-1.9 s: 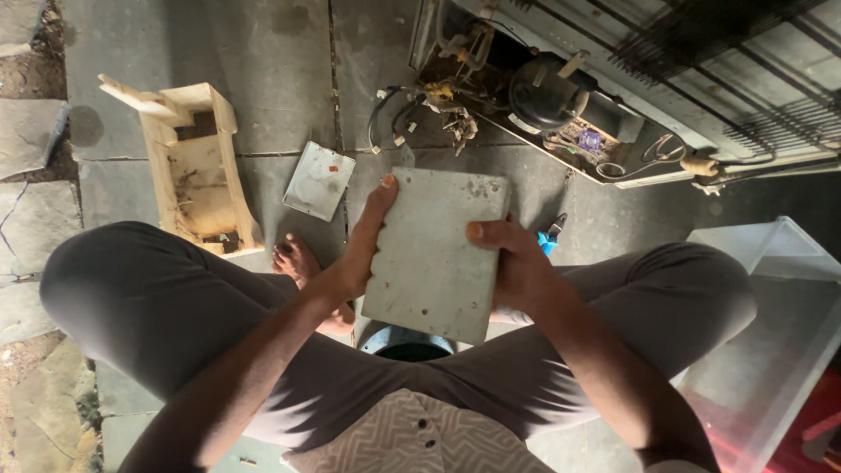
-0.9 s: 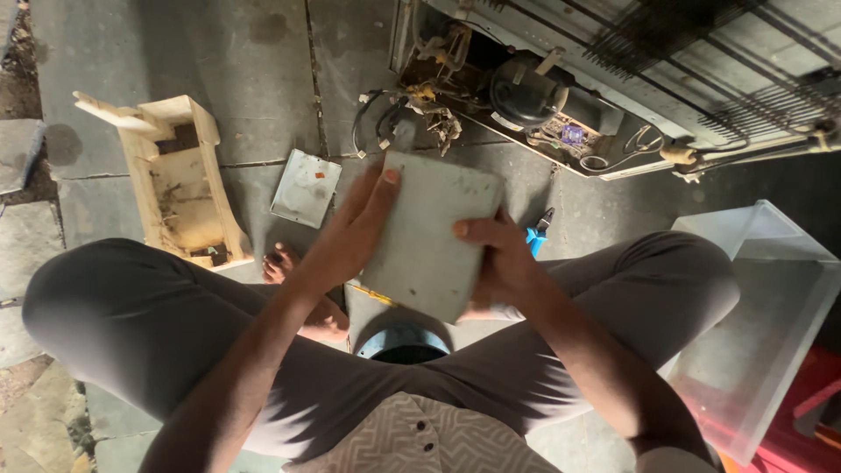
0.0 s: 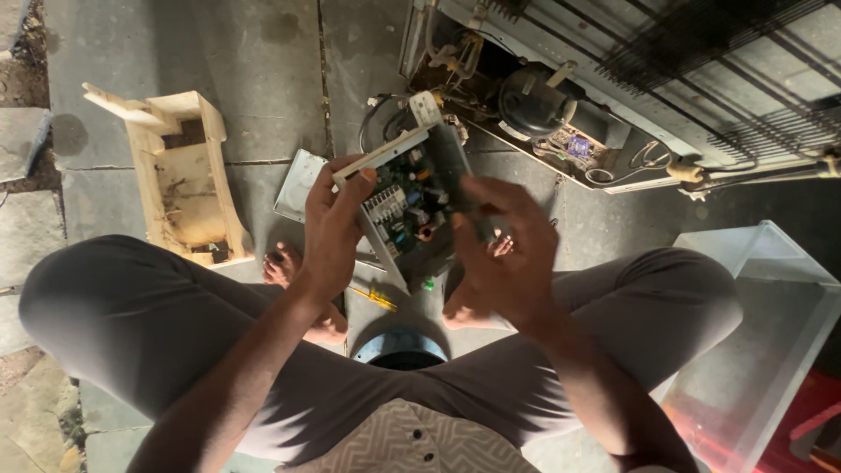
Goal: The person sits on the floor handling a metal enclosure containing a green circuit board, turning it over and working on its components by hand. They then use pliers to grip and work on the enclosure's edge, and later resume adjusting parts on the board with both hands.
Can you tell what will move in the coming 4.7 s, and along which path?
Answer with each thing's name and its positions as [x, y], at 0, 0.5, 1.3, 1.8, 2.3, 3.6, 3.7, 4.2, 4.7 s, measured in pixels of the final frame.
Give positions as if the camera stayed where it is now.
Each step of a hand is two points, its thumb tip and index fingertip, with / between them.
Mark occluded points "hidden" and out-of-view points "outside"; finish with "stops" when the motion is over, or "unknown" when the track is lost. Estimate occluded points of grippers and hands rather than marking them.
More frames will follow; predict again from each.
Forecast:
gray metal enclosure with green circuit board: [409, 204] [409, 226] [415, 217] [414, 214] [411, 212] [419, 218] [425, 222] [431, 230] [430, 232]
left hand: [362, 177]/[369, 167] [368, 177]/[370, 161] [397, 203]/[366, 162] [395, 193]/[373, 154] [380, 187]/[374, 163] [402, 201]/[372, 155] [407, 209]/[378, 157] [415, 213]/[380, 159] [421, 215]/[381, 166]
right hand: [459, 220]/[478, 170] [435, 226]/[439, 196] [431, 219]/[435, 203] [435, 217]/[438, 205] [434, 220]/[434, 200] [450, 202]/[442, 205] [458, 202]/[454, 207] [446, 212]/[454, 197] [449, 204]/[452, 194]

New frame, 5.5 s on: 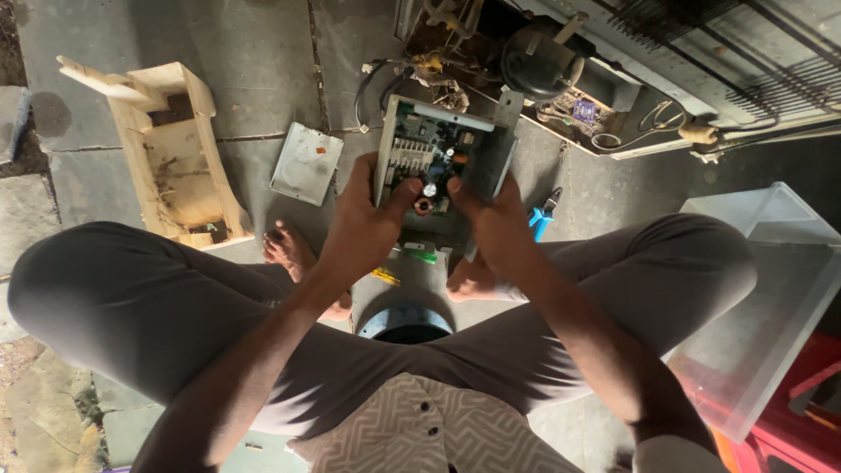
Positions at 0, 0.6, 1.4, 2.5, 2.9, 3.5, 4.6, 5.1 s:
gray metal enclosure with green circuit board: [442, 175] [439, 176] [429, 182] [420, 188] [425, 192] [424, 196] [426, 211] [426, 197]
left hand: [414, 183]/[396, 162] [401, 182]/[397, 162] [400, 166]/[383, 178] [398, 159]/[380, 153] [388, 168]/[380, 148] [386, 173]/[377, 154] [399, 174]/[381, 153] [398, 175]/[370, 132]

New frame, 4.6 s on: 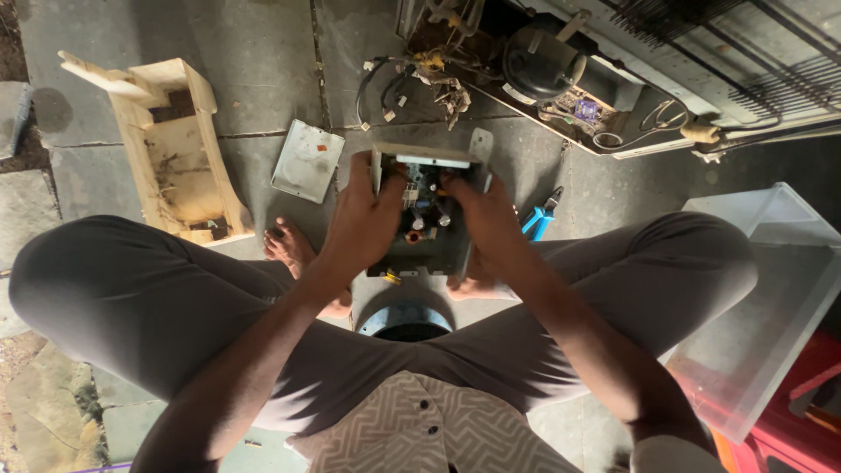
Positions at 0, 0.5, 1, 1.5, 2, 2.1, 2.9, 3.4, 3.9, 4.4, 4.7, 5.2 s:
gray metal enclosure with green circuit board: [427, 209] [426, 194] [443, 178] [426, 171] [429, 151] [430, 144] [427, 63] [431, 87] [422, 88] [430, 87] [437, 82] [434, 80]
left hand: [400, 171]/[382, 150] [400, 173]/[371, 129] [410, 178]/[407, 157] [424, 186]/[387, 138] [424, 184]/[393, 133] [425, 177]/[389, 117] [429, 103]/[378, 18] [400, 132]/[358, 41] [406, 131]/[351, 40] [409, 127]/[353, 40] [418, 127]/[362, 37] [423, 122]/[362, 34]
right hand: [450, 179]/[454, 166] [445, 175]/[446, 160] [469, 170]/[465, 155] [442, 185]/[449, 155] [448, 178]/[446, 146] [452, 169]/[450, 137] [447, 95]/[458, 53] [452, 129]/[452, 89] [450, 118]/[451, 93] [451, 119]/[460, 94] [461, 116]/[463, 80] [423, 123]/[447, 73]

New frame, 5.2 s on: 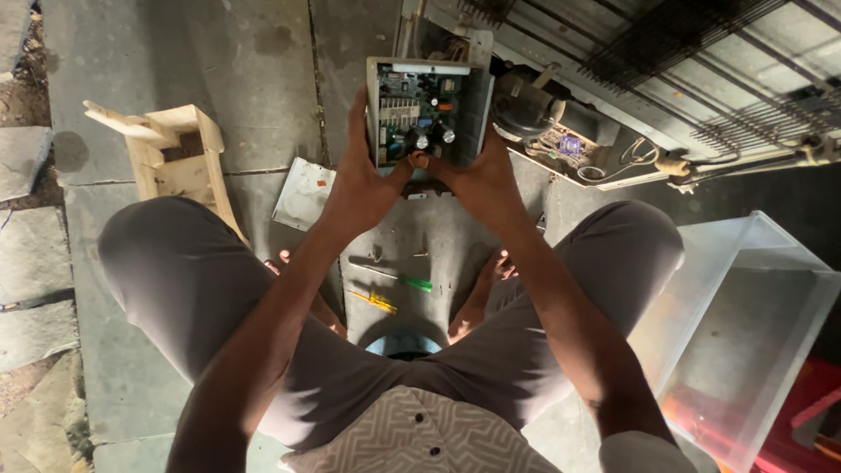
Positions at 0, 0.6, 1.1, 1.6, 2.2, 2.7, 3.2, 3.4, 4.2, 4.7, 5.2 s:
gray metal enclosure with green circuit board: [426, 124] [429, 122] [425, 131] [426, 131] [429, 121] [424, 127] [413, 130] [412, 134] [393, 143] stops
left hand: [417, 159]/[362, 86] [404, 147]/[374, 81] [398, 156]/[367, 95] [394, 155]/[374, 92] [374, 160]/[365, 75] [410, 177]/[364, 92] [408, 169]/[355, 97] [410, 163]/[365, 101] [388, 133]/[353, 120] [391, 138]/[355, 125] [406, 146]/[355, 119]
right hand: [417, 160]/[438, 117] [439, 138]/[448, 117] [422, 146]/[441, 118] [424, 142]/[444, 115] [421, 158]/[456, 109] [419, 163]/[454, 113] [409, 159]/[446, 100] [414, 152]/[432, 112] [398, 164]/[421, 118] [395, 175]/[429, 115] [402, 176]/[433, 111]

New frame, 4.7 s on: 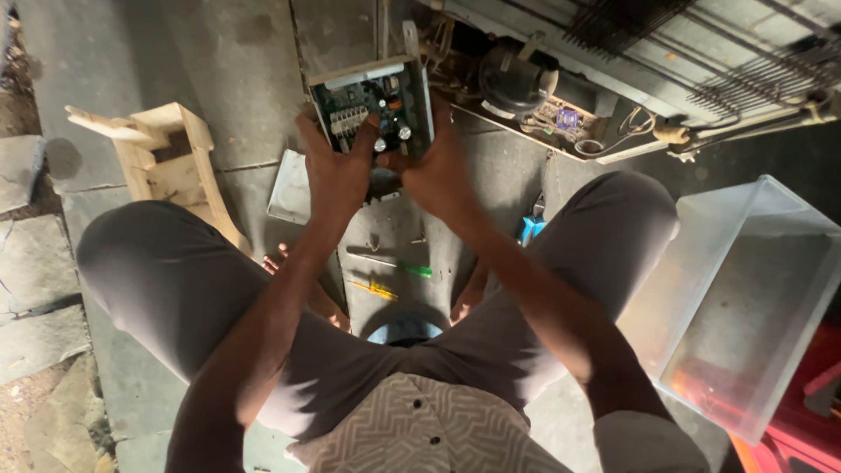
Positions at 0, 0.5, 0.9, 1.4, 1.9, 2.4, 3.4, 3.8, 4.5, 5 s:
gray metal enclosure with green circuit board: [373, 126] [379, 129] [376, 121] [249, 87] [250, 87] [252, 85] [275, 92] [308, 95] [310, 97] [370, 116]
left hand: [372, 122]/[335, 111] [388, 129]/[335, 104] [389, 135]/[333, 98] [208, 63]/[222, 46] [208, 59]/[219, 43] [211, 59]/[220, 44] [241, 66]/[233, 56] [273, 71]/[271, 70] [280, 72]/[287, 63] [407, 162]/[377, 116]
right hand: [380, 161]/[411, 95] [387, 161]/[414, 91] [385, 158]/[413, 88] [339, 220]/[366, 120] [334, 223]/[367, 114] [337, 220]/[369, 112] [355, 170]/[373, 109] [370, 156]/[366, 129] [374, 164]/[369, 120] [412, 138]/[398, 132]

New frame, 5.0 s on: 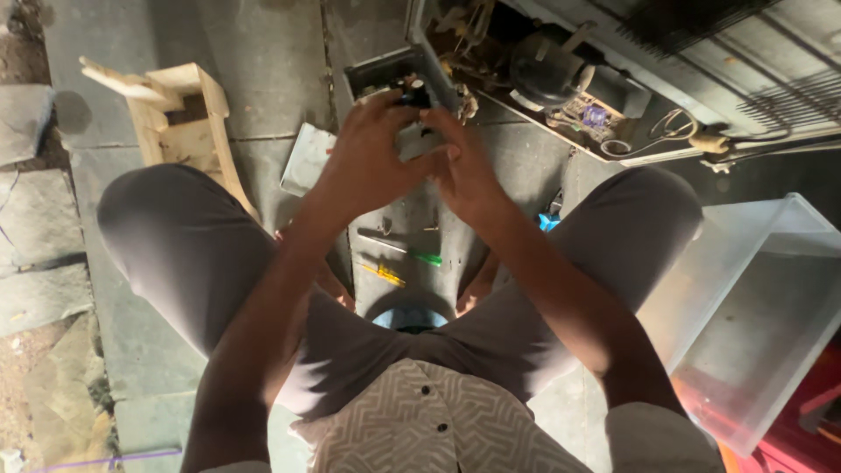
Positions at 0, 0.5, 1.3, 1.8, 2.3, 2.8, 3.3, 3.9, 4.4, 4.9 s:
gray metal enclosure with green circuit board: [401, 95] [374, 107] [417, 115] [427, 139] [399, 134] [386, 154] [366, 115] [370, 127] [376, 139] [402, 159]
blue-handled pliers: [551, 217] [551, 217] [551, 217] [542, 218] [509, 137] [485, 162] [456, 177] [467, 160] [461, 164] [454, 166]
left hand: [436, 147]/[410, 96] [405, 136]/[368, 106] [388, 125]/[382, 115] [368, 145]/[383, 110] [357, 127]/[356, 102] [384, 149]/[367, 120] [388, 156]/[359, 110] [396, 148]/[373, 107] [407, 150]/[382, 111] [403, 144]/[386, 120]
right hand: [441, 122]/[427, 114] [435, 127]/[423, 134] [495, 186]/[508, 180] [515, 218]/[566, 199] [512, 121]/[506, 134] [500, 217]/[482, 185] [489, 240]/[458, 191] [492, 221]/[480, 187] [484, 221]/[471, 191] [476, 230]/[465, 192]

